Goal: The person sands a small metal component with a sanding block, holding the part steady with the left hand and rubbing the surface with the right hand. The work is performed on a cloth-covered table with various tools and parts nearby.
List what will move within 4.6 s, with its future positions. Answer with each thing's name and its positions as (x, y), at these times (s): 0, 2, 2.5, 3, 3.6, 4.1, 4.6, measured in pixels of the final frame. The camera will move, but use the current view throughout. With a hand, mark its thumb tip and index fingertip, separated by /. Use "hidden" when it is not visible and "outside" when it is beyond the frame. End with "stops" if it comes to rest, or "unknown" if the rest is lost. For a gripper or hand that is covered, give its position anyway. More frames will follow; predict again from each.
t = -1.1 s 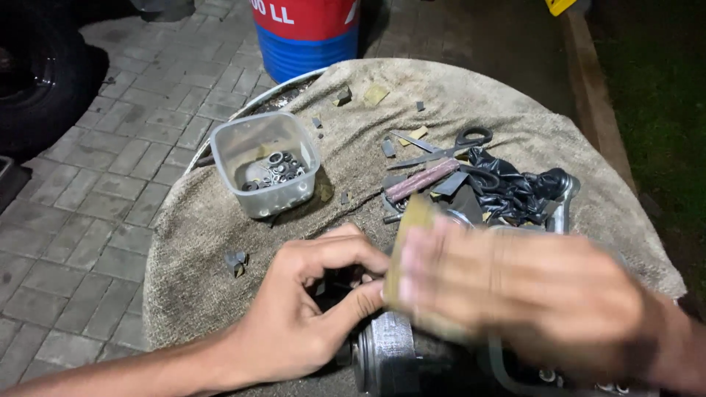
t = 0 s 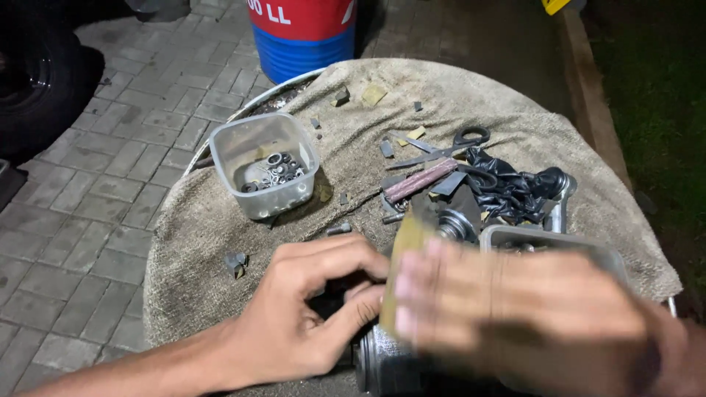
yellow sandpaper block: (408, 281) (409, 276) (407, 281) (401, 316) (411, 280) stops
left hand: (395, 291)/(392, 289) (399, 296)/(399, 303) (393, 288)/(395, 291) stops
right hand: (446, 339)/(401, 312) (470, 349)/(403, 310) (510, 373)/(406, 305) (520, 334)/(426, 304) (497, 363)/(403, 328) (496, 368)/(412, 329) (504, 375)/(415, 327)

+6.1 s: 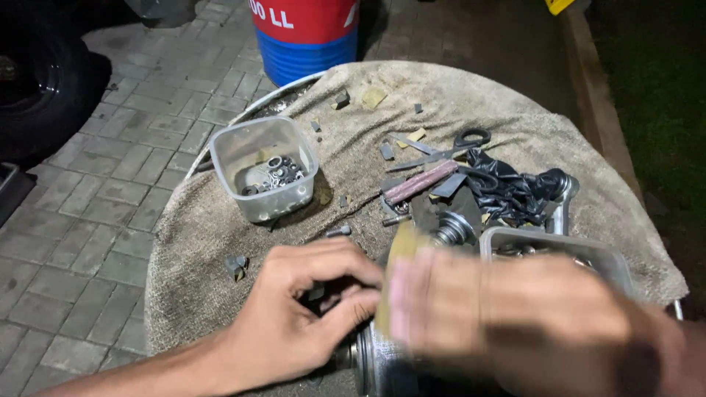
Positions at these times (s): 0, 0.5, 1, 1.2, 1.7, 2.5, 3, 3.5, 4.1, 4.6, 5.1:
yellow sandpaper block: (402, 287) (407, 283) (420, 268) (396, 315) (401, 293) (420, 270) (415, 274) (412, 268) (395, 310) (396, 299) (401, 282)
left hand: (390, 294)/(388, 294) (389, 296)/(391, 291) (393, 297)/(389, 291) (395, 301)/(388, 295) (395, 301)/(390, 292) (397, 309)/(388, 301) (394, 305)/(387, 295) (389, 292)/(386, 286) (388, 293)/(387, 291) stops
right hand: (461, 369)/(404, 328) (466, 342)/(398, 309) (465, 344)/(410, 291) (472, 372)/(398, 330) (461, 368)/(401, 328) (482, 359)/(402, 312) (464, 351)/(399, 312) (469, 326)/(402, 299) (456, 362)/(391, 323) (446, 374)/(391, 335) (457, 353)/(394, 327)

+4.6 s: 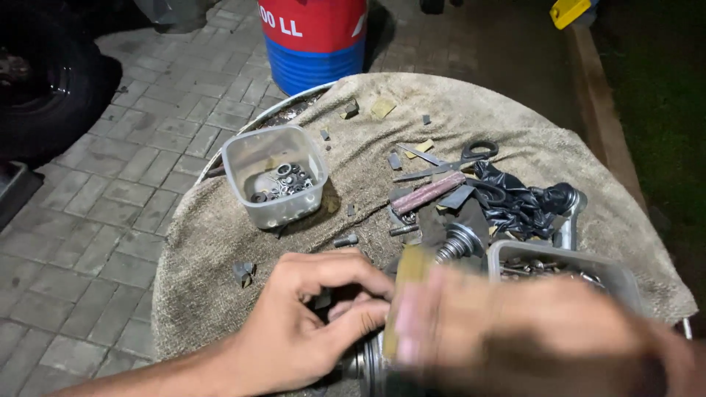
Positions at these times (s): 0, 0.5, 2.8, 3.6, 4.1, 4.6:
yellow sandpaper block: (407, 309) (413, 292) (409, 302) (404, 318) (402, 324) (405, 324)
right hand: (457, 386)/(402, 345) (468, 365)/(405, 337) (466, 377)/(408, 341) (465, 303)/(417, 294) (452, 313)/(431, 295) (489, 332)/(420, 304)

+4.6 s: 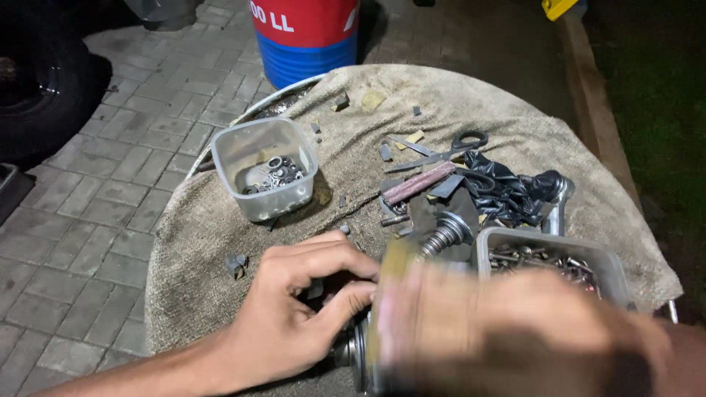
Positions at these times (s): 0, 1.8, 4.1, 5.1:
yellow sandpaper block: (393, 305) (415, 266) (401, 301) (399, 303)
left hand: (383, 284)/(387, 279) (383, 286)/(385, 287) (390, 292)/(389, 286) (394, 298)/(389, 285)
right hand: (474, 310)/(407, 285) (495, 285)/(416, 263) (449, 357)/(398, 326) (468, 320)/(414, 294)

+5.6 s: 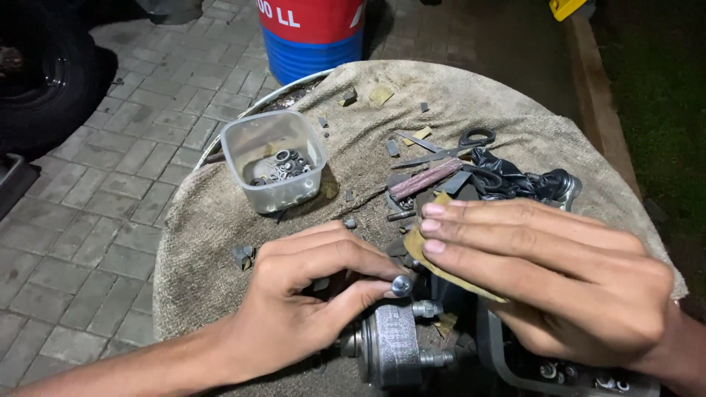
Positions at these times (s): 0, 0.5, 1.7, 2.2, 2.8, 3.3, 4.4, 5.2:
yellow sandpaper block: (443, 249) (436, 262) (425, 277) (428, 272) (425, 288) (427, 291) (437, 261) (424, 295)
left hand: (396, 289)/(402, 274) (398, 289)/(397, 275) (402, 295)/(401, 288) (401, 298)/(402, 289) (401, 297)/(402, 289) (402, 297)/(405, 289) (402, 297)/(400, 285) (401, 303)/(397, 292)
right hand: (469, 266)/(427, 249) (451, 298)/(422, 276) (445, 352)/(404, 329) (431, 341)/(402, 311) (447, 343)/(405, 321) (447, 366)/(411, 332) (444, 310)/(414, 293) (430, 366)/(407, 337)

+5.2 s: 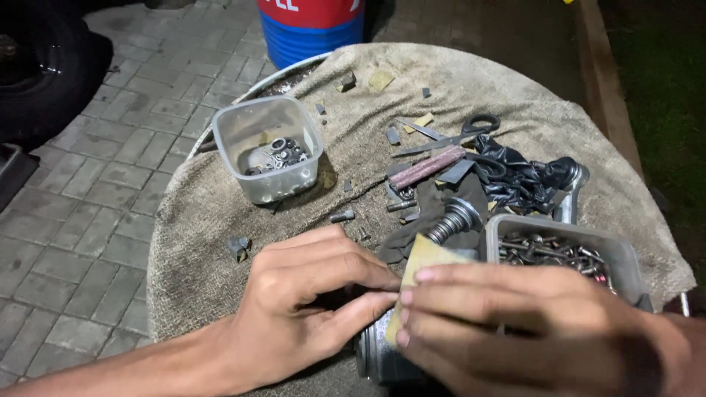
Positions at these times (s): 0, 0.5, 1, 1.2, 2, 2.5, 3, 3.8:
yellow sandpaper block: (424, 291) (424, 283) (425, 278) (426, 283) (441, 252) (438, 251) (434, 268) (434, 265)
left hand: (399, 300)/(395, 288) (400, 301)/(399, 288) (401, 297)/(397, 284) (400, 294)/(400, 282) (397, 285)/(406, 285) (403, 292)/(406, 287) stops
right hand: (429, 366)/(405, 335) (429, 347)/(408, 322) (448, 354)/(408, 326) (435, 359)/(406, 327) (464, 352)/(415, 321) (480, 390)/(412, 352) (455, 367)/(418, 322) (450, 360)/(408, 326)

